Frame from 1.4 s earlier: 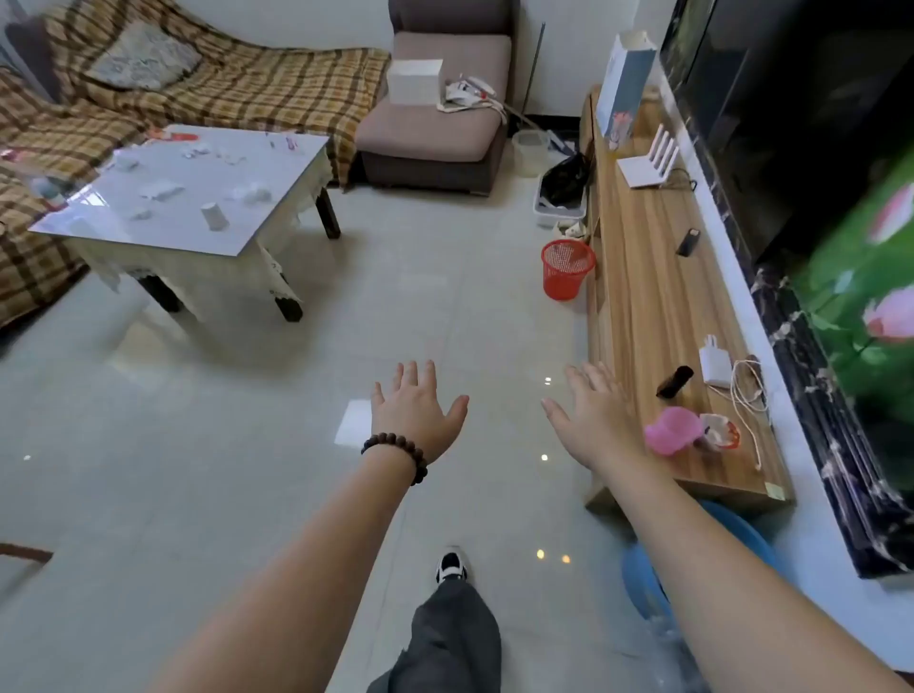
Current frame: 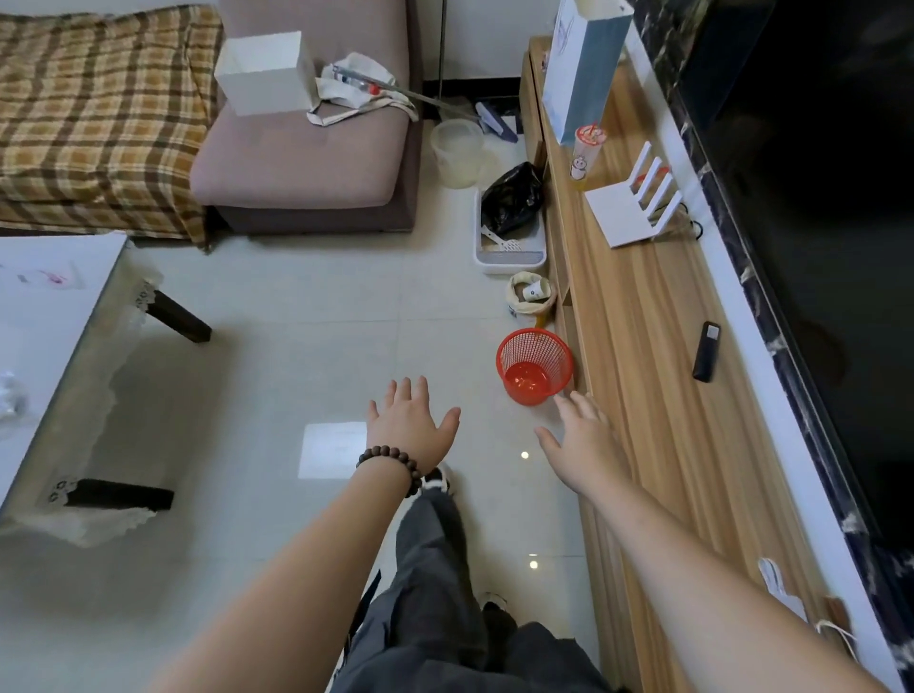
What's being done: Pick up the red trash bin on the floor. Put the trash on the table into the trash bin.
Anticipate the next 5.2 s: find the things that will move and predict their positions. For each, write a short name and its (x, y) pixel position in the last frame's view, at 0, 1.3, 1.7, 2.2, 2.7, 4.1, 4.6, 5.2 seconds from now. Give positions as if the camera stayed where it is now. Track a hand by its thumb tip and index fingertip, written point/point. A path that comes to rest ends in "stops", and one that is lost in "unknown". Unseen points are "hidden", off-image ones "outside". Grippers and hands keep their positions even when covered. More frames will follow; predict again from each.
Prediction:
red plastic mesh trash bin: (534, 367) (534, 367) (533, 369) (510, 310) (458, 218) outside outside outside
left hand: (452, 405)/(417, 373) (499, 343)/(484, 332) (513, 351)/(504, 342) (480, 275)/(476, 274) (394, 204)/(394, 192) outside outside outside
right hand: (539, 424)/(560, 392) (538, 349)/(555, 344) (552, 370)/(571, 363) (548, 302)/(548, 293) (508, 188)/(499, 171) outside outside outside

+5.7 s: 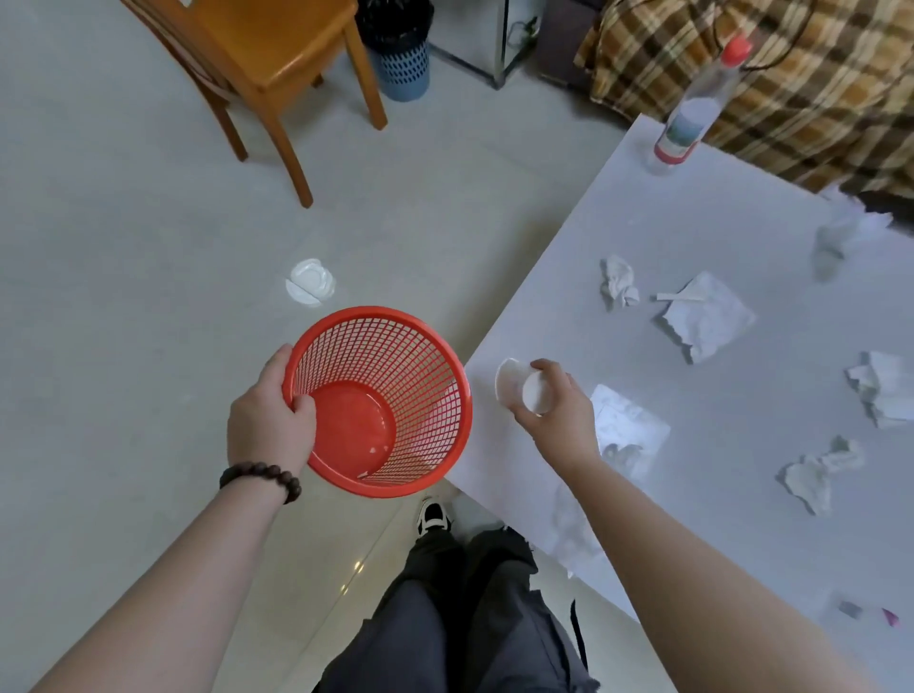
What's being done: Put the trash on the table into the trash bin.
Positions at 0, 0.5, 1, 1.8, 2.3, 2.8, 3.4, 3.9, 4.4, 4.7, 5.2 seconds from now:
red plastic mesh trash bin: (376, 402) (423, 376) (463, 394) (505, 431) (540, 446) (629, 495) (801, 549) (802, 554) (864, 564) outside (820, 503)
small white plastic cup: (521, 387) (435, 399) (448, 416) (504, 443) (531, 453) (618, 493) (805, 555) (813, 562) (865, 566) hidden hidden
crumpled clear plastic bag: (600, 493) (600, 493) (600, 493) (569, 500) (584, 435) (531, 459) (651, 501) (655, 515) (686, 510) (677, 502) (660, 489)
clear wrapper with pink label: (860, 629) (860, 629) (860, 629) (860, 629) (860, 629) (860, 629) (860, 629) (852, 630) (908, 565) (778, 527) (760, 472)
left hand: (298, 392)/(287, 344) (330, 348)/(325, 286) (388, 361)/(396, 305) (443, 402)/(441, 356) (466, 413)/(470, 359) (551, 441)/(567, 381) (744, 495)/(759, 435) (752, 505)/(767, 448) (794, 506)/(809, 442) (840, 521)/(870, 455) (737, 431)/(765, 373)
right hand: (509, 394)/(530, 364) (449, 409)/(473, 337) (594, 514)/(646, 466) (632, 526)/(620, 519) (669, 483)/(663, 459) (607, 510)/(616, 467) (861, 683)/outside outside outside (868, 567)/(854, 505) (853, 519)/(885, 461)

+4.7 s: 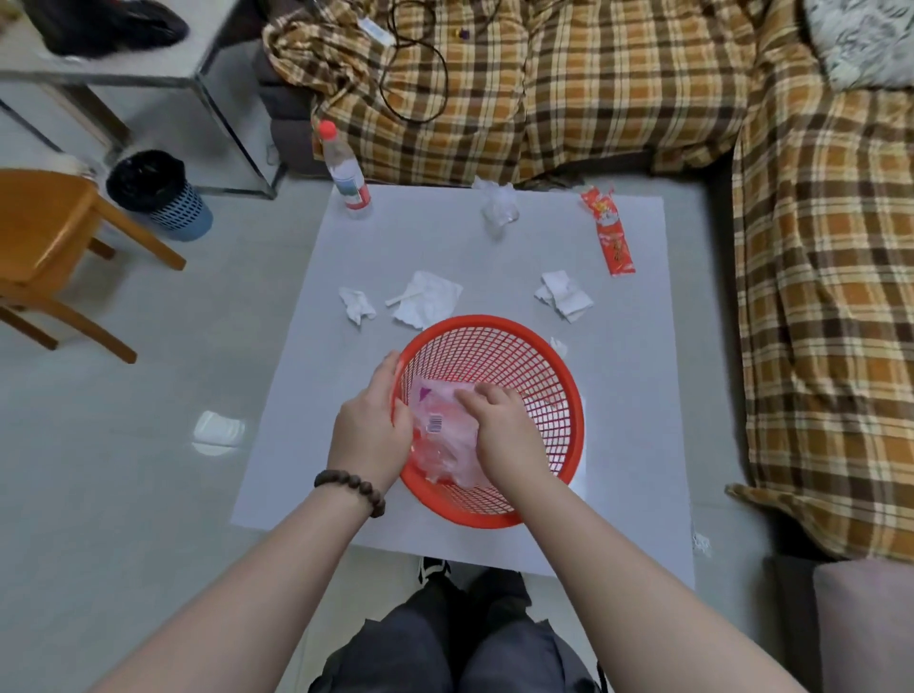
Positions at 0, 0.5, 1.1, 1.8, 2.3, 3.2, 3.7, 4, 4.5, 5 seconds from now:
red plastic mesh trash bin: (487, 420) (406, 392) (382, 373) (408, 373) (387, 369) outside outside (50, 289) (171, 205) (239, 184)
crumpled clear plastic bag: (425, 444) (388, 438) (381, 405) (404, 409) (389, 421) outside outside (37, 330) (151, 236) (207, 199)
clear wrapper with pink label: (444, 424) (392, 392) (369, 374) (391, 376) (350, 383) outside outside (41, 296) (166, 207) (242, 181)
twisted white tissue: (558, 347) (558, 347) (558, 347) (501, 328) (380, 363) outside (9, 413) (59, 294) (178, 212) (242, 191)
left hand: (395, 397)/(397, 347) (325, 372)/(331, 327) (316, 374)/(305, 338) (339, 376)/(324, 342) (300, 382)/(281, 343) outside outside outside (114, 178)/(133, 150) (217, 146)/(243, 132)
right hand: (479, 419)/(457, 383) (433, 392)/(439, 346) (539, 384)/(536, 354) (506, 320)/(495, 315) (390, 385)/(371, 349) (97, 488)/(95, 443) (92, 381)/(95, 348) (138, 294)/(147, 260) (225, 233)/(241, 204) (285, 221)/(315, 227)

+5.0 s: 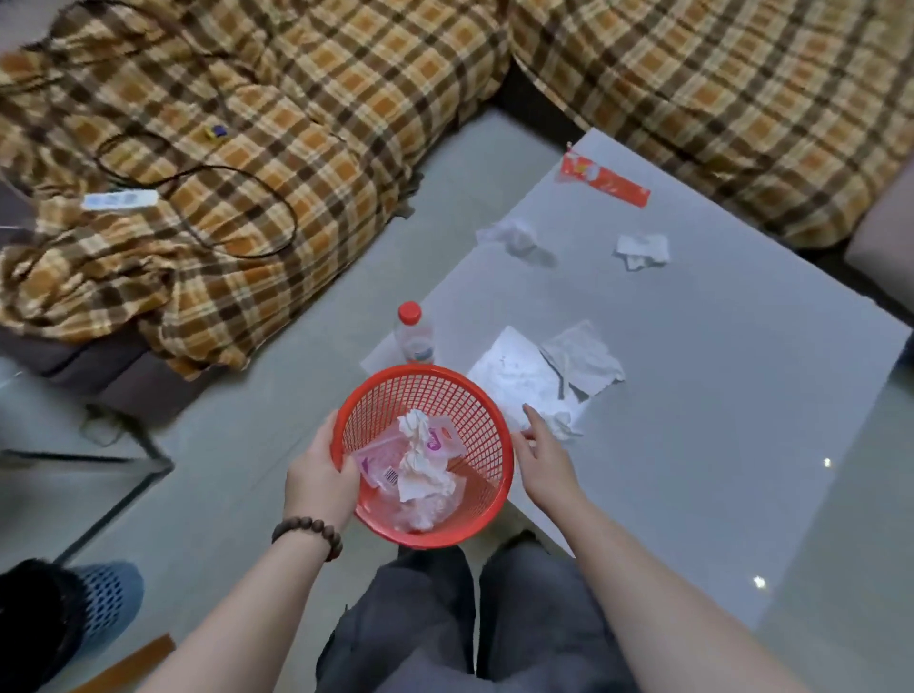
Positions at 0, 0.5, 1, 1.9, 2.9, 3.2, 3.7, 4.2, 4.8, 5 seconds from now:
red plastic mesh trash bin: (423, 456) (443, 464) (489, 445) (514, 413) (536, 414) (517, 436) (377, 487) (279, 487) (209, 420) (134, 405)
crumpled clear plastic bag: (423, 509) (430, 496) (470, 483) (515, 432) (525, 456) (508, 489) (376, 548) (281, 546) hidden hidden
clear wrapper with pink label: (391, 454) (418, 449) (463, 436) (508, 392) (517, 411) (477, 445) (321, 513) (227, 521) (149, 462) (114, 375)
twisted white tissue: (420, 460) (443, 459) (487, 444) (550, 404) hidden hidden hidden hidden hidden hidden
small crumpled white tissue: (561, 424) (539, 425) (555, 389) hidden hidden hidden hidden hidden hidden hidden
large flat white tissue: (583, 359) (583, 359) (583, 359) (573, 351) (542, 367) (497, 398) (364, 462) (264, 467) (187, 415) (126, 410)
plastic bottle with red cap: (414, 336) (414, 336) (414, 336) (414, 336) (414, 336) (414, 336) (416, 334) (416, 334) (304, 420) (255, 413)
left hand: (347, 454)/(344, 409) (382, 445)/(385, 405) (438, 420)/(433, 384) (451, 402)/(460, 352) (467, 401)/(470, 354) (438, 425)/(439, 374) (281, 508)/(277, 450) (184, 519)/(168, 468) (99, 455)/(96, 406) (25, 448)/(17, 400)
right hand: (513, 430)/(523, 403) (554, 445)/(546, 420) (571, 395)/(558, 382) (563, 380)/(577, 344) (559, 384)/(555, 377) (506, 433)/(508, 382) (398, 370)/(400, 321) (419, 322)/(407, 306) (256, 415)/(244, 388) (204, 405)/(198, 332)

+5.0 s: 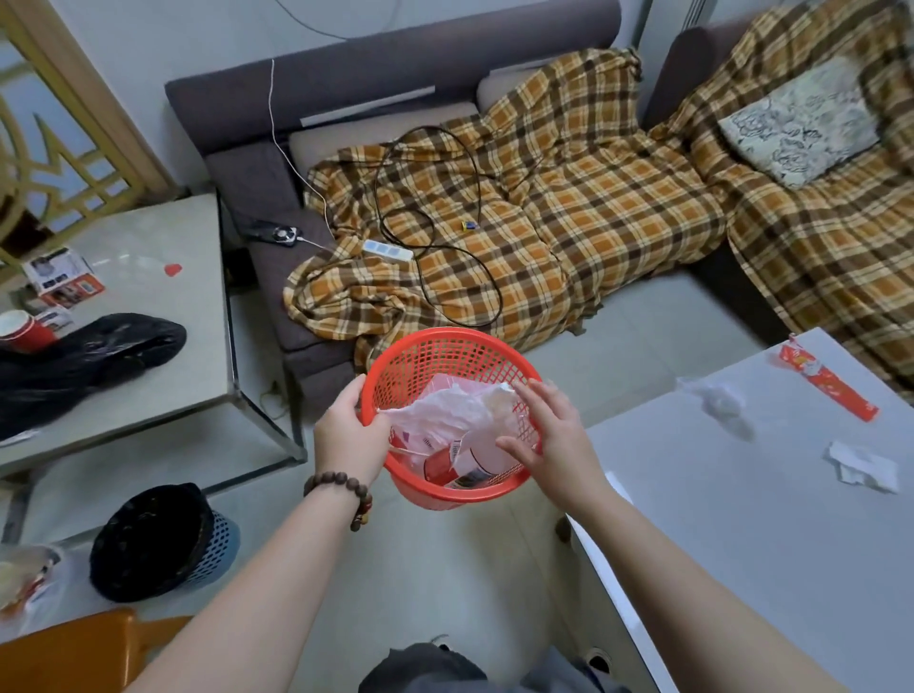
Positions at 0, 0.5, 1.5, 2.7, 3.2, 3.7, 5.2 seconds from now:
red plastic mesh trash bin: (451, 417) (481, 340) (684, 224) (768, 270) (800, 274) (818, 262) outside
clear wrapper with pink label: (450, 390) (480, 316) (697, 213) (784, 267) hidden hidden hidden
large flat white tissue: (443, 419) (475, 336) (687, 223) (771, 270) (789, 258) (799, 249) hidden
plastic bottle with red cap: (471, 457) (495, 392) (643, 299) (696, 312) (714, 309) (742, 314) (842, 312)
crumpled clear plastic bag: (720, 403) (720, 403) (720, 403) (720, 387) (818, 264) (827, 243) outside
red snack wrapper: (827, 380) (827, 380) (827, 380) (827, 380) (827, 380) (827, 380) outside
left hand: (378, 416)/(390, 381) (419, 329)/(421, 298) (660, 197)/(683, 181) (776, 238)/(790, 236) (804, 237)/(823, 237) (819, 223)/(840, 221) outside
right hand: (497, 440)/(513, 384) (512, 364)/(545, 336) (703, 245)/(731, 261) (741, 397)/(734, 395) (818, 266)/(828, 263) (861, 302)/(883, 312) outside

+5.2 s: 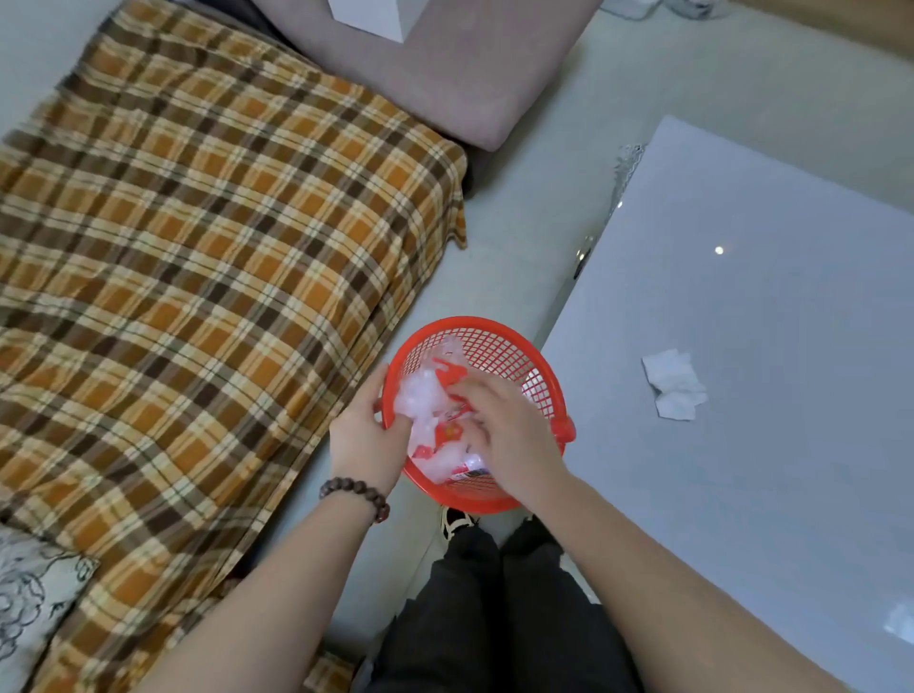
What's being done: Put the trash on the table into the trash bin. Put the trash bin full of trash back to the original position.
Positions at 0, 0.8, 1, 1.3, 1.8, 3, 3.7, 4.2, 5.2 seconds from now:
red plastic mesh trash bin: (473, 414) (501, 363) (510, 364) (510, 366) (527, 347) (348, 141) outside outside outside
plastic bottle with red cap: (476, 464) (528, 394) (535, 394) (537, 395) (556, 383) (365, 178) outside outside outside
crumpled clear plastic bag: (424, 391) (461, 347) (474, 347) (469, 349) (471, 327) (306, 121) outside outside outside
red snack wrapper: (448, 407) (477, 354) (487, 355) (486, 357) (501, 332) (336, 139) outside outside outside
folded white tissue: (673, 383) (662, 367) (653, 378) (631, 351) (529, 311) (386, 115) outside outside outside
left hand: (401, 409)/(397, 362) (443, 359)/(433, 314) (454, 359)/(446, 311) (449, 364)/(438, 317) (452, 346)/(444, 287) (277, 121)/(283, 76) outside outside outside
right hand: (467, 412)/(450, 385) (661, 398)/(664, 361) (663, 397)/(655, 384) (658, 351)/(644, 343) (557, 307)/(540, 296) (434, 142)/(432, 126) outside outside outside

